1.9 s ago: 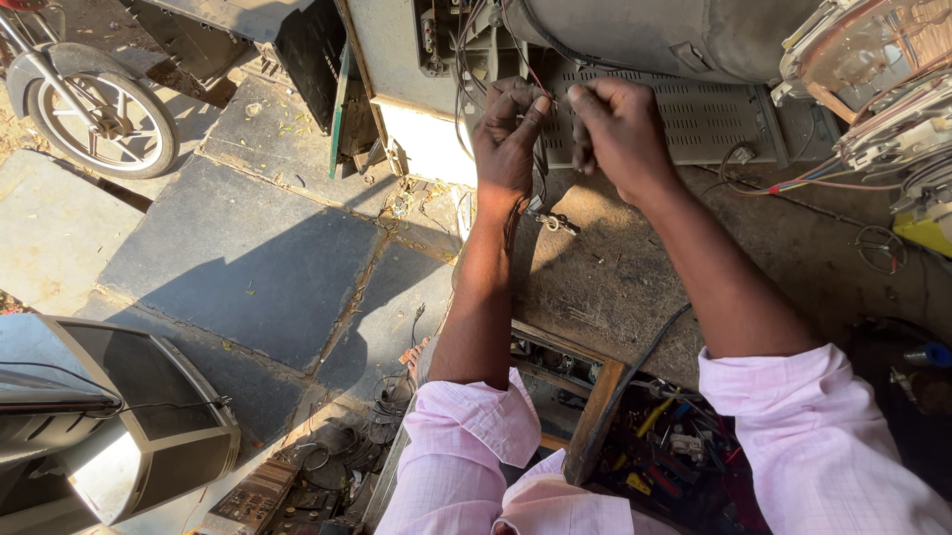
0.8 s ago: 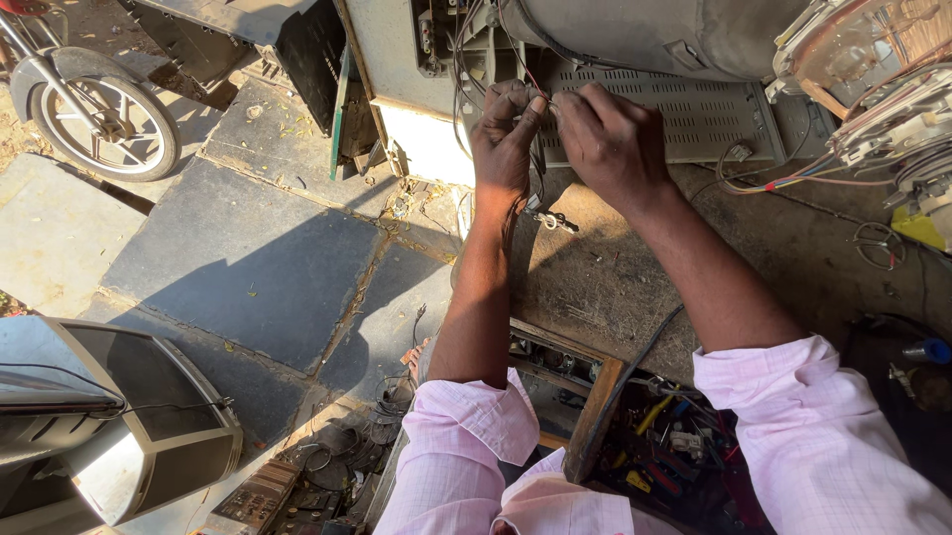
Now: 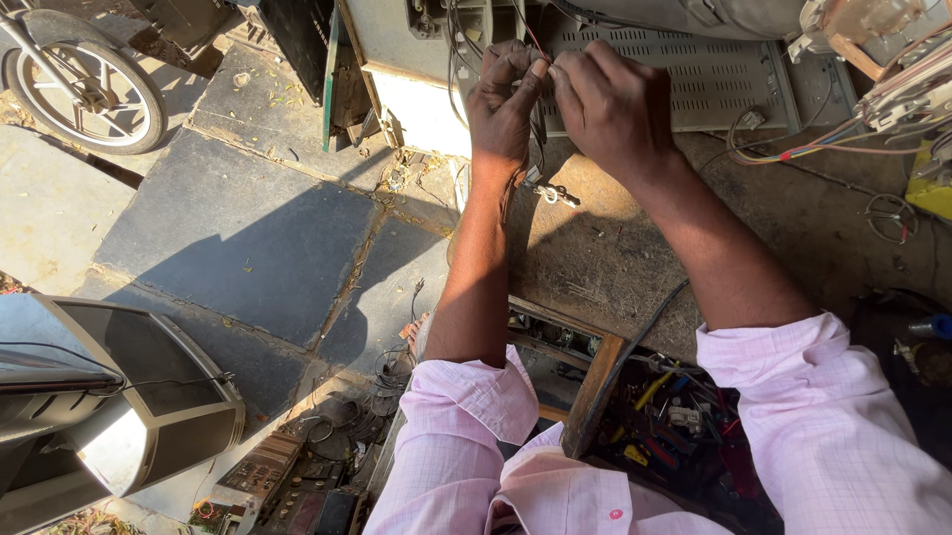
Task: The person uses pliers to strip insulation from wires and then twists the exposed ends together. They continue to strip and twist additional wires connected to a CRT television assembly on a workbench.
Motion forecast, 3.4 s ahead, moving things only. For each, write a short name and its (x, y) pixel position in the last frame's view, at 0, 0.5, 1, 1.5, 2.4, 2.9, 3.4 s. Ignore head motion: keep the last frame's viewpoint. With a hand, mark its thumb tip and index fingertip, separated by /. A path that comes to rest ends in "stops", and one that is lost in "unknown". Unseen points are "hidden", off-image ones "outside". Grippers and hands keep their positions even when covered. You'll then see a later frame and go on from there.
thin red and black wires: (534, 42) (538, 43) (528, 44) (535, 32) (542, 23) (560, 9) (551, 5)
left hand: (542, 68)/(545, 69) (544, 66)/(546, 70) (532, 69)/(536, 72) (533, 59)/(536, 59) (546, 54)/(548, 61) (573, 43)/(576, 46) (559, 24)/(556, 47)
right hand: (558, 64)/(565, 61) (566, 73)/(574, 66) (551, 72)/(557, 66) (557, 67)/(560, 56) (573, 64)/(574, 50) (584, 45)/(586, 52) (635, 231)/(645, 220)

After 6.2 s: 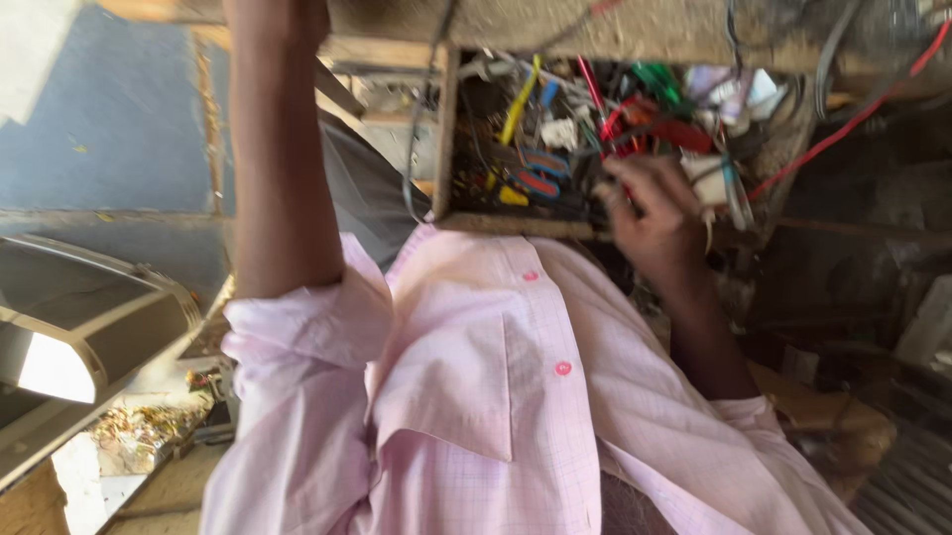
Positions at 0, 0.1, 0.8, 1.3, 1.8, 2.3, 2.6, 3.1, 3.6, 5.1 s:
blue and red handled pliers: (528, 174) (528, 174) (619, 148) (634, 38) outside outside outside outside (683, 12) outside
right hand: (605, 181)/(613, 156) (565, 190)/(574, 156) (625, 171)/(617, 129) (589, 84)/(617, 36) outside (566, 7)/outside (562, 5)/outside (551, 5)/outside (645, 7)/(659, 18) outside

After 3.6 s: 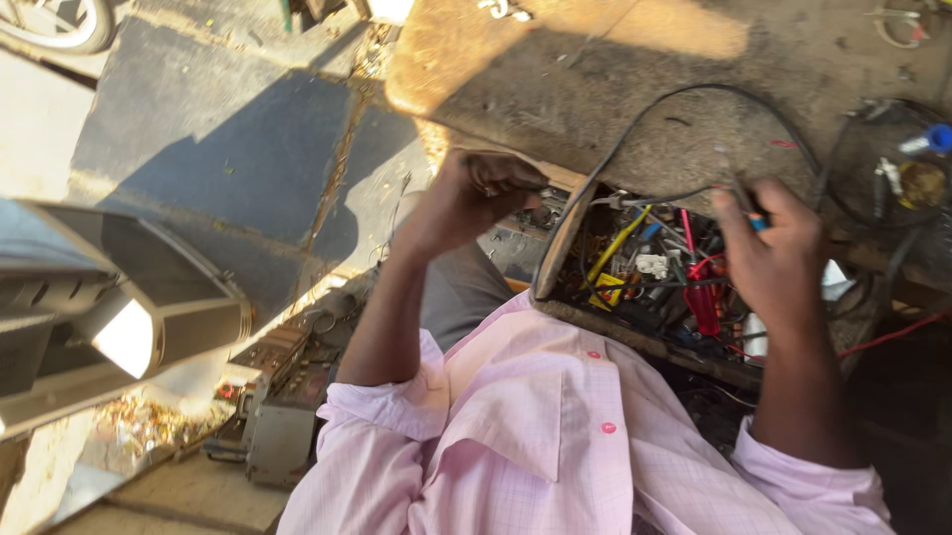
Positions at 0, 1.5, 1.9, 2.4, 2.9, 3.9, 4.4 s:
blue and red handled pliers: (747, 207) (775, 143) (762, 88) (745, 86) (736, 86) (814, 59) (801, 209)
left hand: (521, 191)/(533, 178) (719, 62)/(732, 36) (733, 61)/(743, 42) (733, 60)/(737, 51) (728, 56)/(731, 46) (715, 14)/(680, 14) outside
right hand: (718, 196)/(727, 205) (754, 157)/(800, 111) (739, 122)/(799, 58) (738, 130)/(770, 87) (725, 132)/(751, 101) (773, 69)/(760, 85) (810, 191)/(790, 187)

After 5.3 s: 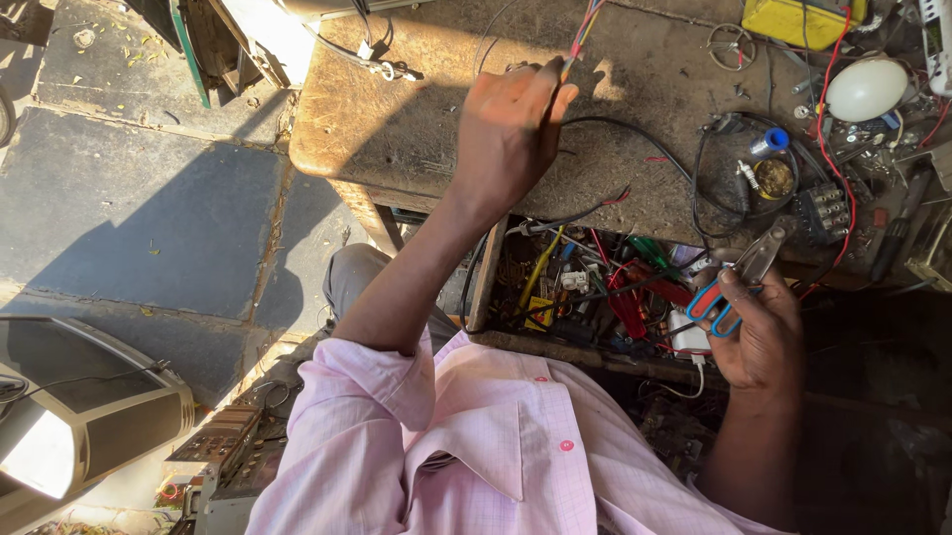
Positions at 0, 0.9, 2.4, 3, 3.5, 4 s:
blue and red handled pliers: (741, 279) (708, 290) (743, 308) (714, 300) (720, 317) (725, 323)
multicolored wire bundle: (574, 53) outside outside (610, 23) (614, 19) outside
left hand: (567, 89)/(557, 67) outside outside outside outside outside
right hand: (728, 273)/(727, 258) (705, 279)/(696, 270) (726, 301)/(722, 295) (700, 292)/(702, 288) (702, 312)/(720, 298) (709, 316)/(737, 307)

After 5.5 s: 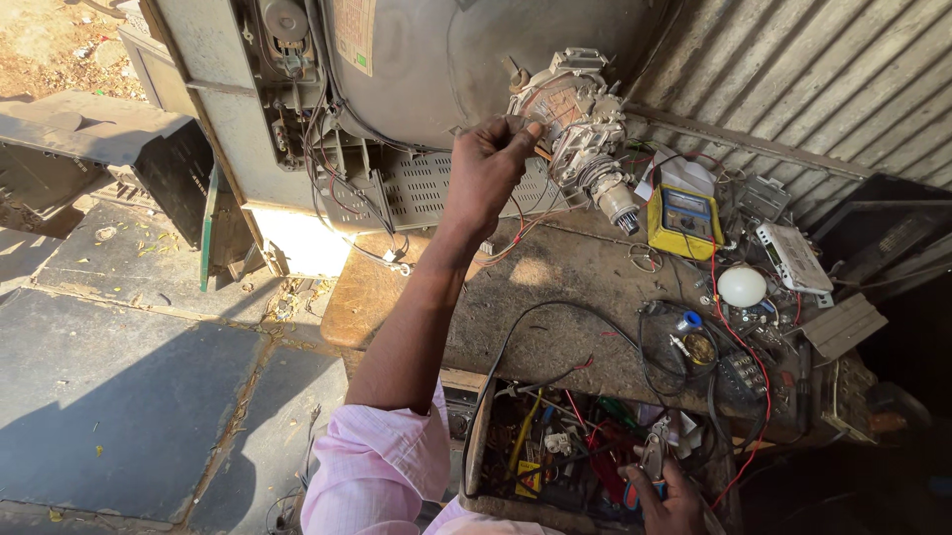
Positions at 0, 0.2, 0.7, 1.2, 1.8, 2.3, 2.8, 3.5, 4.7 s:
blue and red handled pliers: (649, 464) (645, 470) (595, 436) (546, 256) (530, 182) (531, 183) (528, 180) (529, 173) (538, 182)
multicolored wire bundle: (521, 233) (523, 237) (514, 238) (505, 240) (494, 247) (493, 246) (491, 245) (492, 245) (497, 253)
left hand: (537, 127)/(536, 150) (527, 147)/(527, 167) (514, 162)/(520, 161) (512, 159)/(517, 151) (514, 154)/(518, 143) (511, 157)/(516, 146) (507, 157)/(512, 145) (508, 162)/(514, 147) (490, 165)/(497, 157)
right hand: (637, 471)/(639, 453) (634, 479)/(634, 460) (583, 451)/(583, 438) (540, 269)/(531, 272) (522, 198)/(517, 205) (520, 198)/(519, 204) (517, 195)/(517, 203) (520, 189)/(513, 197) (519, 189)/(520, 214)

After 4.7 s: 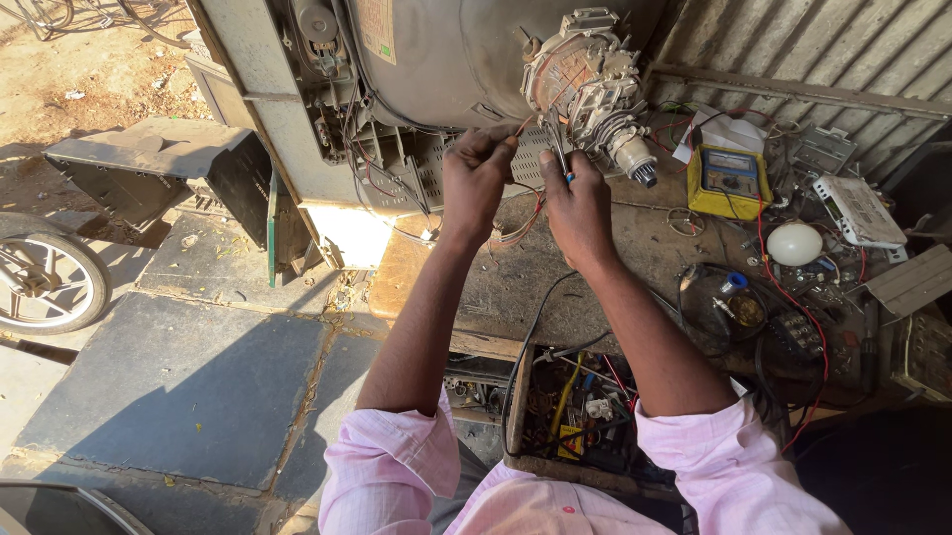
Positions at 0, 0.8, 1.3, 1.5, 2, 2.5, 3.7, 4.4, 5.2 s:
blue and red handled pliers: (559, 150) (643, 347) (663, 387) (666, 396) (629, 316) (584, 262) (575, 177) stops
multicolored wire bundle: (525, 223) (585, 206) (589, 193) (571, 202) (557, 217) (552, 223) stops
left hand: (512, 139)/(519, 130) (589, 169)/(586, 147) (587, 145)/(588, 137) (567, 147)/(569, 134) (550, 157)/(557, 147) (540, 153)/(548, 148) (547, 161)/(554, 147) (545, 162)/(552, 145) (531, 169)/(538, 156)
right hand: (541, 158)/(544, 183) (640, 334)/(628, 341) (661, 371)/(649, 379) (664, 380)/(651, 382) (615, 327)/(612, 313) (566, 277)/(570, 262) (571, 193)/(581, 181) (570, 187)/(579, 180) (562, 191)/(570, 196)

